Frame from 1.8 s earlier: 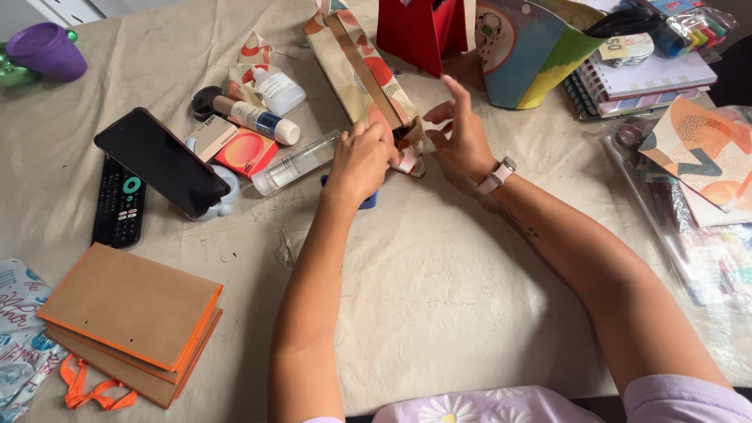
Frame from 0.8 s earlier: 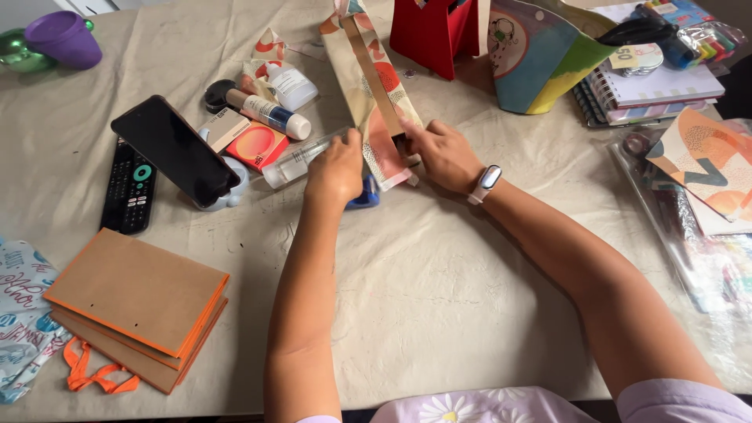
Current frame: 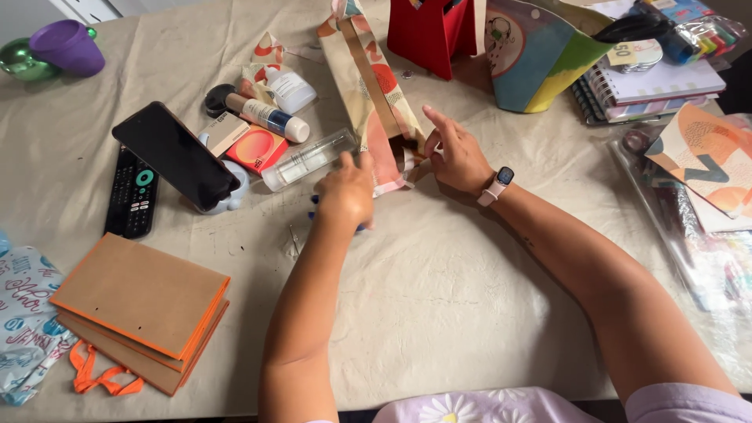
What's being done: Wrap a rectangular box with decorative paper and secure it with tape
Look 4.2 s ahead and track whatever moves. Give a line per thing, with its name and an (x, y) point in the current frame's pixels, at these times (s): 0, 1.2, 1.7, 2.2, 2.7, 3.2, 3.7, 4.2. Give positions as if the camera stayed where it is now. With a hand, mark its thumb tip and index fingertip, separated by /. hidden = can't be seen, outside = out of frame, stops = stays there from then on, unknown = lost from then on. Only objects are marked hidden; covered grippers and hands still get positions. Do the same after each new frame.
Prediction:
left hand: (371, 224)/(362, 166) (423, 160)/(420, 170) (413, 169)/(418, 169) (396, 162)/(404, 153) (412, 167)/(405, 154) (407, 182)/(398, 162) (418, 162)/(416, 169) (413, 171)/(418, 168)
right hand: (435, 153)/(427, 104) (435, 130)/(446, 82) (397, 143)/(421, 67) (408, 132)/(440, 79) (424, 183)/(456, 105) (447, 181)/(442, 111) (428, 143)/(454, 87) (423, 163)/(442, 100)

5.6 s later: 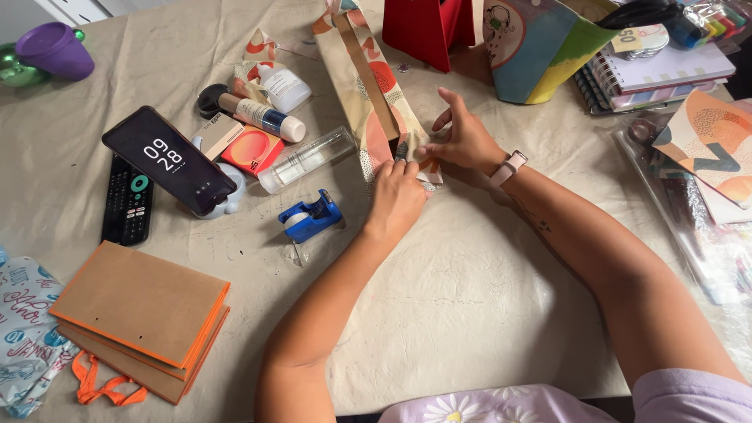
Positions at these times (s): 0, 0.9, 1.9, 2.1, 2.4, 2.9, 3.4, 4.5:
left hand: (427, 194)/(413, 186) (421, 179)/(423, 166) (424, 164)/(427, 167) (428, 165)/(428, 167) (421, 172)/(428, 163) (422, 138)/(427, 128) (417, 157)/(424, 131) (429, 160)/(431, 141)
right hand: (424, 152)/(442, 91) (444, 173)/(451, 98) (444, 184)/(462, 121) (445, 181)/(458, 123) (451, 179)/(451, 126) (450, 181)/(451, 125) (455, 177)/(441, 133) (452, 175)/(437, 139)

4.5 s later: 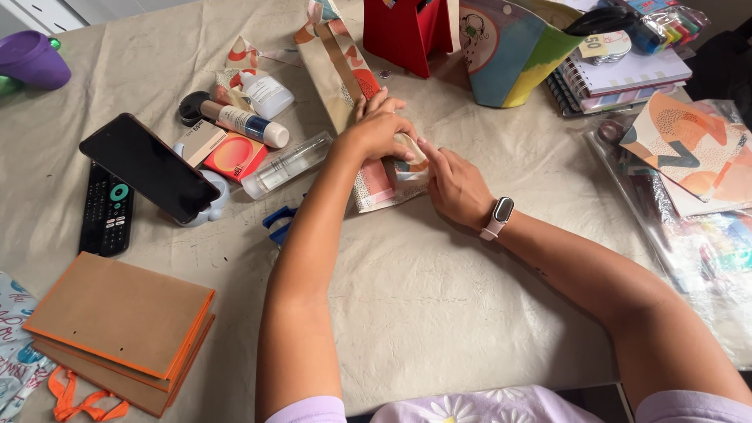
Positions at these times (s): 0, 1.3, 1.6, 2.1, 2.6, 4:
left hand: (414, 160)/(415, 141) (385, 157)/(386, 137) (416, 210)/(403, 185) (428, 220)/(404, 184) (440, 218)/(413, 182) (442, 216)/(404, 182)
right hand: (435, 172)/(420, 138) (430, 145)/(444, 100) (400, 146)/(424, 74) (398, 154)/(401, 83) (402, 152)/(400, 81) (403, 152)/(409, 96)

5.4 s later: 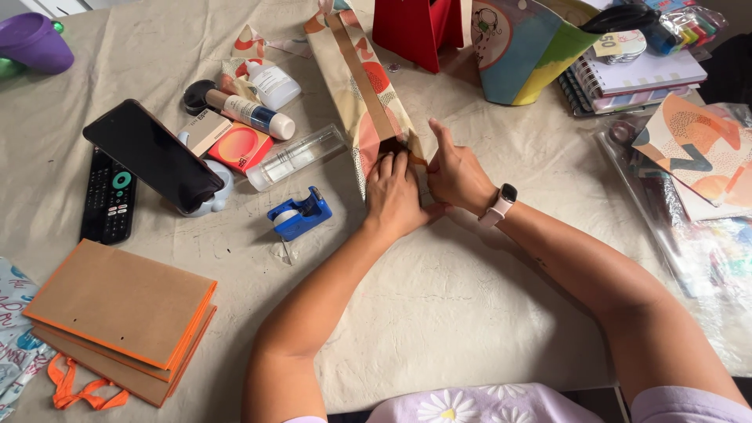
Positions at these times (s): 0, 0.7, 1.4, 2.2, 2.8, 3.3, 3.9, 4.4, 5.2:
left hand: (443, 210)/(410, 165) (453, 210)/(413, 173) (431, 218)/(409, 184) (415, 192)/(417, 166) (423, 204)/(416, 179) (405, 189)/(398, 172) (455, 226)/(418, 191) (451, 225)/(407, 188) (409, 181)/(406, 183)
right hand: (435, 176)/(433, 123) (418, 157)/(428, 104) (416, 172)/(420, 114) (425, 149)/(394, 110) (431, 159)/(381, 126) (412, 154)/(374, 129) (396, 165)/(374, 120) (398, 159)/(372, 125) (399, 153)/(373, 123)

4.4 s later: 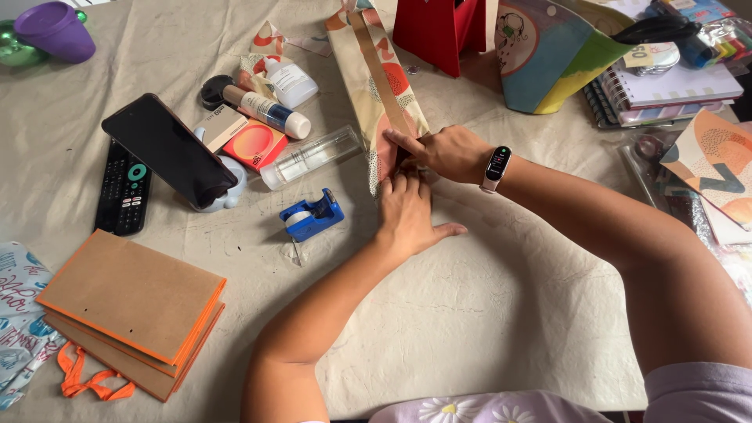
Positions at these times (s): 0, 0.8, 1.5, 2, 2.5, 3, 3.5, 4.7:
left hand: (466, 233)/(422, 192) (425, 185)/(421, 187) (445, 205)/(418, 179) (446, 208)/(418, 184) (431, 204)/(414, 174) (394, 193)/(389, 164) (379, 175)/(374, 151) (370, 163)/(383, 158)
right hand: (415, 162)/(391, 126) (417, 157)/(392, 124) (433, 150)/(432, 76) (422, 150)/(429, 83) (419, 158)/(434, 93) (406, 185)/(409, 123) (404, 196)/(408, 127) (404, 195)/(408, 124)

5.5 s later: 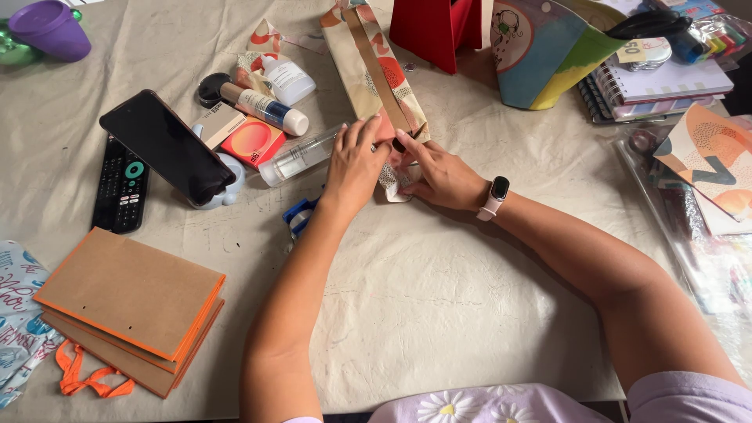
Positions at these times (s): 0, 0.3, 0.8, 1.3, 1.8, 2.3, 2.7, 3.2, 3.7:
left hand: (384, 157)/(384, 152) (372, 171)/(375, 148) (373, 181)/(380, 187) (392, 198)/(382, 191) (397, 211)/(388, 202) (385, 169)/(390, 163) (392, 182)/(394, 168) (387, 190)/(393, 177) (389, 186)/(390, 179)

